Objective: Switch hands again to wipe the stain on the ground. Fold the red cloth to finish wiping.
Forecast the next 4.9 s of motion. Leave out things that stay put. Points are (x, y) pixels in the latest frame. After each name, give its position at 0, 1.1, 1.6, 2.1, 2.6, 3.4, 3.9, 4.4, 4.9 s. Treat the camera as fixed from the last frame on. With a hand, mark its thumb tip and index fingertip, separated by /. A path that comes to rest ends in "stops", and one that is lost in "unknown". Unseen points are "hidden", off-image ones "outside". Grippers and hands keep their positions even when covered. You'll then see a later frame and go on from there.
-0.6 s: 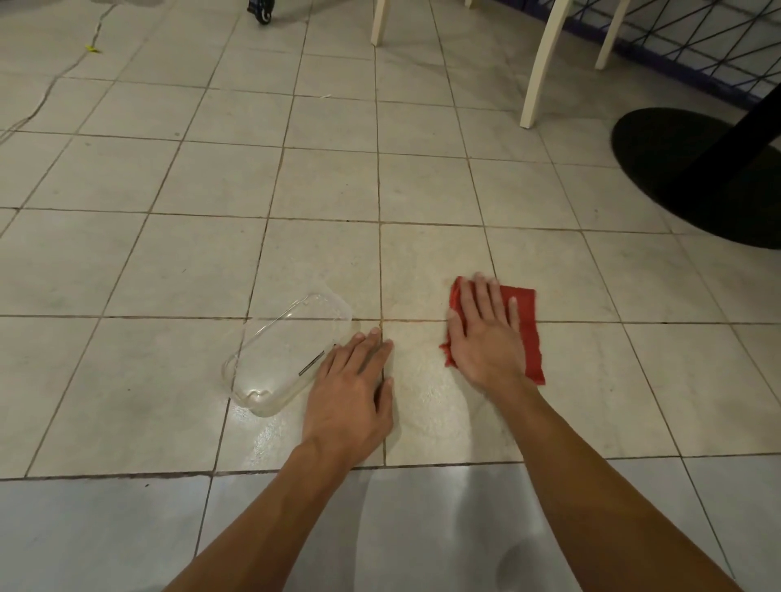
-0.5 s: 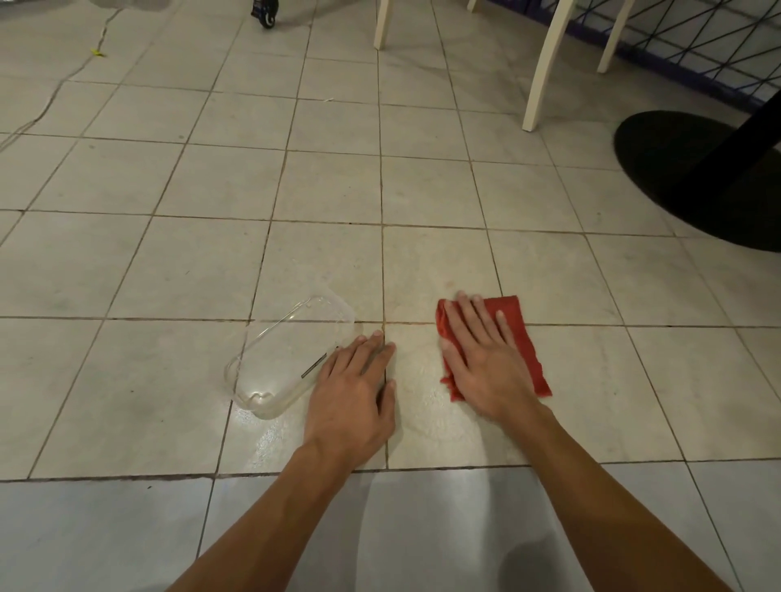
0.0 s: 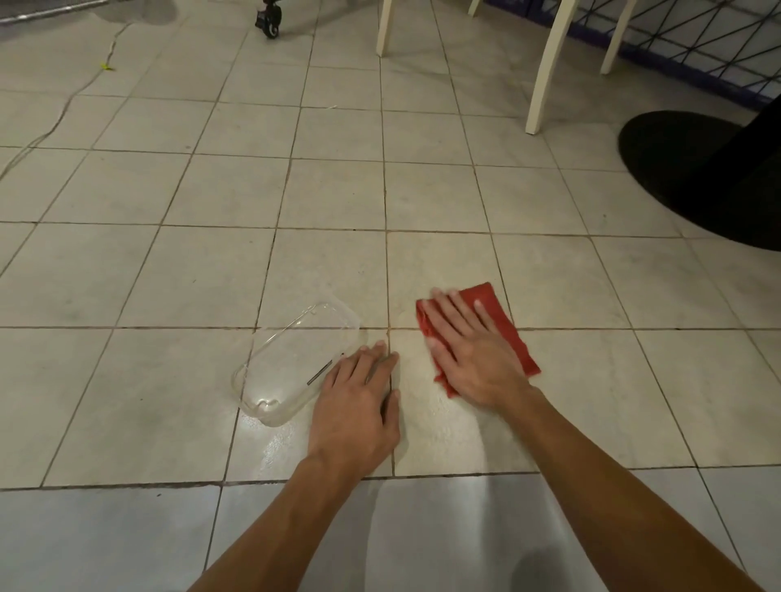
red cloth: (476, 341) (441, 385) (411, 399) (409, 417) (427, 429) (413, 445) (417, 455) (417, 473) (421, 477)
left hand: (392, 391)/(390, 357) (362, 419)/(365, 384) (320, 458)/(332, 417) (297, 476)/(307, 426) (286, 481)/(292, 437) (361, 415)/(365, 387) (365, 415)/(374, 404) (386, 496)/(399, 485) (374, 470)/(378, 447)
right hand: (433, 335)/(432, 295) (397, 389)/(390, 344) (363, 402)/(358, 357) (358, 413)/(363, 364) (375, 419)/(386, 367) (428, 389)/(420, 362) (438, 397)/(433, 394) (471, 476)/(458, 467) (474, 448)/(456, 442)

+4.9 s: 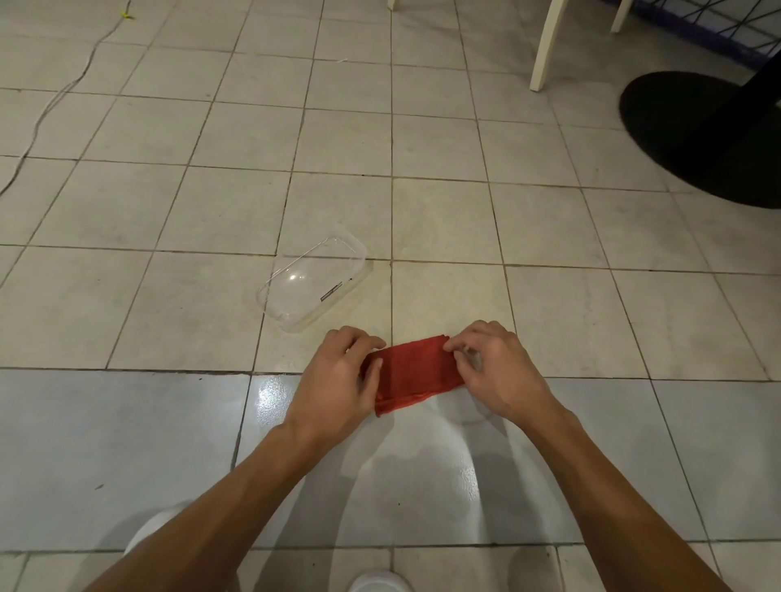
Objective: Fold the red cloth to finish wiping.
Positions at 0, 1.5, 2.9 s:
red cloth: (415, 372) (302, 257) (313, 283)
left hand: (376, 362)/(380, 345) (263, 262)/(267, 256) (276, 292)/(274, 274)
right hand: (460, 354)/(445, 350) (327, 227)/(324, 218) (329, 250)/(329, 240)

